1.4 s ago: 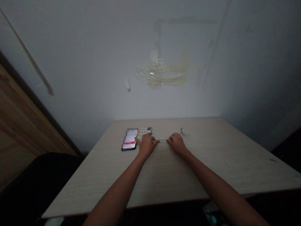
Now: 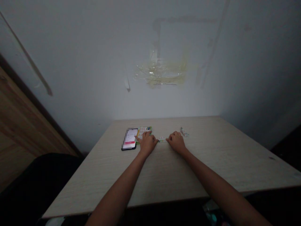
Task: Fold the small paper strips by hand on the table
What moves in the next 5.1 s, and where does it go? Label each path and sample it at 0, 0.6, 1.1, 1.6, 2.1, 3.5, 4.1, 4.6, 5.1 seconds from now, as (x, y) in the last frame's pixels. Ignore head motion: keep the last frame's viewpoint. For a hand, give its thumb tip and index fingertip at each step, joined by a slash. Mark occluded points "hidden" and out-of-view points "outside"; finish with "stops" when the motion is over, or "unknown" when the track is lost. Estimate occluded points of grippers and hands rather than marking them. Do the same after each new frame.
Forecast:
left hand: (157, 139)/(156, 141) (161, 144)/(164, 143) stops
right hand: (167, 139)/(169, 140) (169, 138)/(170, 138) (168, 140)/(166, 140) (167, 142)/(164, 140) (167, 141)/(164, 140) (167, 142)/(164, 141) (167, 141)/(164, 139) (167, 138)/(164, 136) (168, 138)/(165, 134)

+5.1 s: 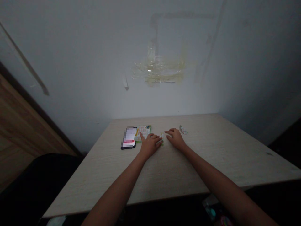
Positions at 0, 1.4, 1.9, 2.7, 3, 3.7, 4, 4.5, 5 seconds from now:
right hand: (167, 136)/(165, 132) (164, 142)/(164, 136) (164, 145)/(164, 137) (166, 142)/(164, 141) (166, 142)/(165, 141) (166, 137)/(164, 134) (166, 136)/(164, 133) (165, 138)/(165, 136) (165, 138)/(165, 137)

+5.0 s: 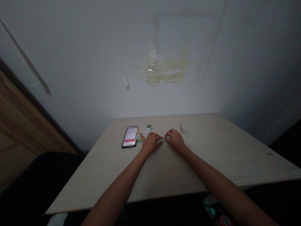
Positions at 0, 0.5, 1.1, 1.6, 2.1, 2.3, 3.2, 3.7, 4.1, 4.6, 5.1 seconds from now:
right hand: (165, 138)/(165, 136) (165, 139)/(165, 136) (164, 144)/(165, 136) (164, 145)/(164, 137) (165, 142)/(164, 136) (165, 142)/(164, 136) (166, 137)/(166, 138) stops

